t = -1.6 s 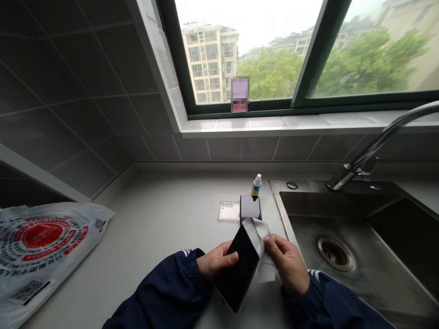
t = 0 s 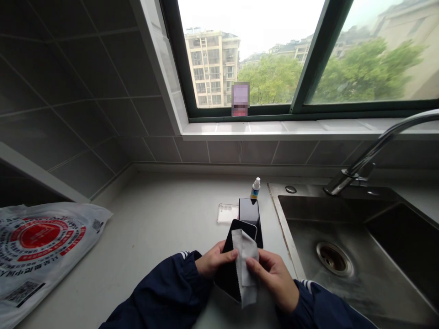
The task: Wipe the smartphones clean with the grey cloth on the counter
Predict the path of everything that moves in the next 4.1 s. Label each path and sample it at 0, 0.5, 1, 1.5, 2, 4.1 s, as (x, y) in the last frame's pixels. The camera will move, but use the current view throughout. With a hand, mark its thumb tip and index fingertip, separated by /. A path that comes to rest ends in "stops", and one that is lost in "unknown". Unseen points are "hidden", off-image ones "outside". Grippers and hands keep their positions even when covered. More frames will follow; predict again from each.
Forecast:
lavender smartphone: (235, 260) (237, 245) (229, 239) (227, 242) (231, 249) (233, 262)
grey cleaning cloth: (246, 262) (264, 246) (262, 247) (261, 248) (268, 229) (236, 240)
left hand: (236, 249)/(246, 249) (221, 227)/(245, 233) (215, 223)/(246, 238) (229, 236)/(242, 240) (223, 231)/(251, 251) (229, 237)/(249, 252)
right hand: (248, 259)/(243, 262) (268, 235)/(262, 232) (266, 237)/(259, 236) (264, 239)/(257, 238) (269, 236)/(266, 230) (248, 261)/(241, 242)

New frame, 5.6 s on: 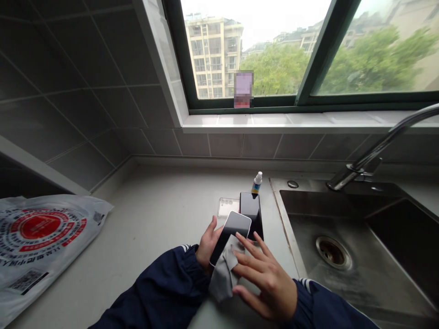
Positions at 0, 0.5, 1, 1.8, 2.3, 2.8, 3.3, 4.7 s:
lavender smartphone: (230, 241) (232, 251) (230, 245) (226, 236) (236, 244) (236, 235) (240, 259) (241, 253)
grey cleaning cloth: (226, 271) (234, 238) (225, 262) (254, 250) (267, 230) (225, 252) (237, 231) (245, 222)
left hand: (218, 216)/(246, 223) (223, 220)/(253, 233) unknown
right hand: (238, 285)/(231, 270) (247, 259)/(241, 241) (243, 268)/(234, 264) (263, 252)/(261, 252) (274, 233)/(270, 228) (238, 276)/(231, 246) (247, 256)/(242, 230) (252, 247)/(251, 223)

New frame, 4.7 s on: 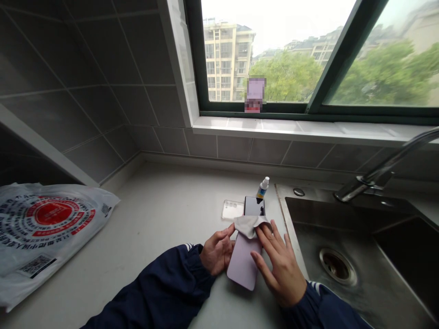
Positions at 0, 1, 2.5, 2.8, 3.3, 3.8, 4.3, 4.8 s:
lavender smartphone: (245, 257) (240, 230) (232, 217) (230, 214) (229, 211) (231, 214) stops
large black smartphone: (255, 209) (255, 209) (255, 209) (255, 209) (255, 209) (255, 209) (255, 209) (258, 222)
grey cleaning cloth: (250, 226) (238, 250) (243, 269) (242, 272) (242, 273) (241, 274) (266, 262) (263, 256)
left hand: (228, 230)/(243, 222) (219, 220)/(236, 211) (228, 220)/(225, 202) (228, 219)/(220, 199) (224, 215)/(220, 196) (226, 214)/(225, 202) (227, 221)/(224, 202) (235, 240)/(232, 207)
right hand: (256, 252)/(256, 227) (258, 261)/(248, 253) (242, 266)/(238, 265) (241, 268)/(239, 271) (241, 270)/(241, 277) (241, 270)/(241, 278) (260, 247)/(260, 246) (259, 235)/(266, 218)

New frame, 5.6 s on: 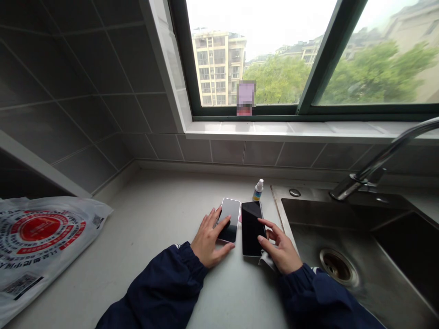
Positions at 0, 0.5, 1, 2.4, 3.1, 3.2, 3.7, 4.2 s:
large black smartphone: (253, 228) (246, 236) (239, 243) (241, 257) stops
grey cleaning cloth: (267, 259) (268, 276) (261, 271) (267, 241) (240, 252) (240, 251) (237, 248) (240, 239)
left hand: (231, 244)/(231, 216) (225, 224)/(239, 215) (226, 226)/(251, 234) (229, 231)/(260, 248) (229, 232)/(256, 244) (228, 232)/(257, 246) (227, 230)/(255, 241) (228, 230)/(254, 233)
right hand: (260, 235)/(259, 220) (259, 244)/(255, 226) (259, 240)/(254, 230) (270, 231)/(275, 231) (257, 258)/(249, 240) (252, 265)/(242, 250) (240, 277)/(233, 248) (242, 267)/(240, 235)

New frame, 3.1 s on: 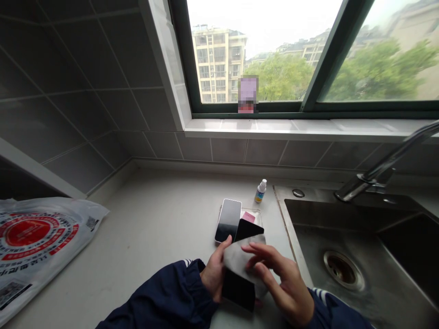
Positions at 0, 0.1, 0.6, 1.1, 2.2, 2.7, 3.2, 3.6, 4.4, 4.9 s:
large black smartphone: (244, 265) (243, 265) (242, 261) (243, 264) (244, 269) (244, 269) (244, 266) (244, 271) (251, 272) (246, 267)
grey cleaning cloth: (243, 259) (243, 257) (240, 253) (243, 243) (248, 231) (247, 241) (245, 254) (246, 236) (250, 234) (243, 238)
left hand: (230, 236)/(259, 248) (230, 235)/(260, 250) (229, 233)/(259, 245) (230, 233)/(257, 236) (235, 238)/(266, 258) (235, 237)/(269, 266) (240, 235)/(269, 243) (236, 239)/(271, 275) (254, 267)/(258, 239) (246, 256)/(251, 239)
right hand: (261, 265)/(252, 245) (257, 272)/(245, 256) (243, 284)/(235, 253) (245, 273)/(243, 238) (251, 260)/(251, 231) unknown

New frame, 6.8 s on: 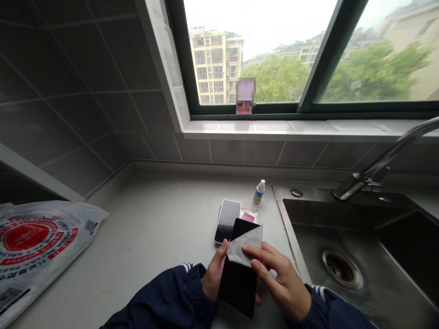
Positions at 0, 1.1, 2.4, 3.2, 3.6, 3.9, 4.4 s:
grey cleaning cloth: (244, 248) (249, 256) (246, 250) (252, 259) (254, 257) (252, 263) (257, 255)
left hand: (227, 237)/(259, 247) (232, 241)/(252, 236) (239, 250)/(238, 228) (241, 252)/(247, 234) (239, 250)/(248, 234) (230, 242)/(247, 231) (235, 248)/(254, 242)
right hand: (255, 262)/(243, 249) (251, 264)/(239, 260) (259, 268)/(250, 271) (259, 248)/(252, 245) (261, 245)/(256, 237) (257, 253)/(248, 245) (262, 245)/(254, 244)

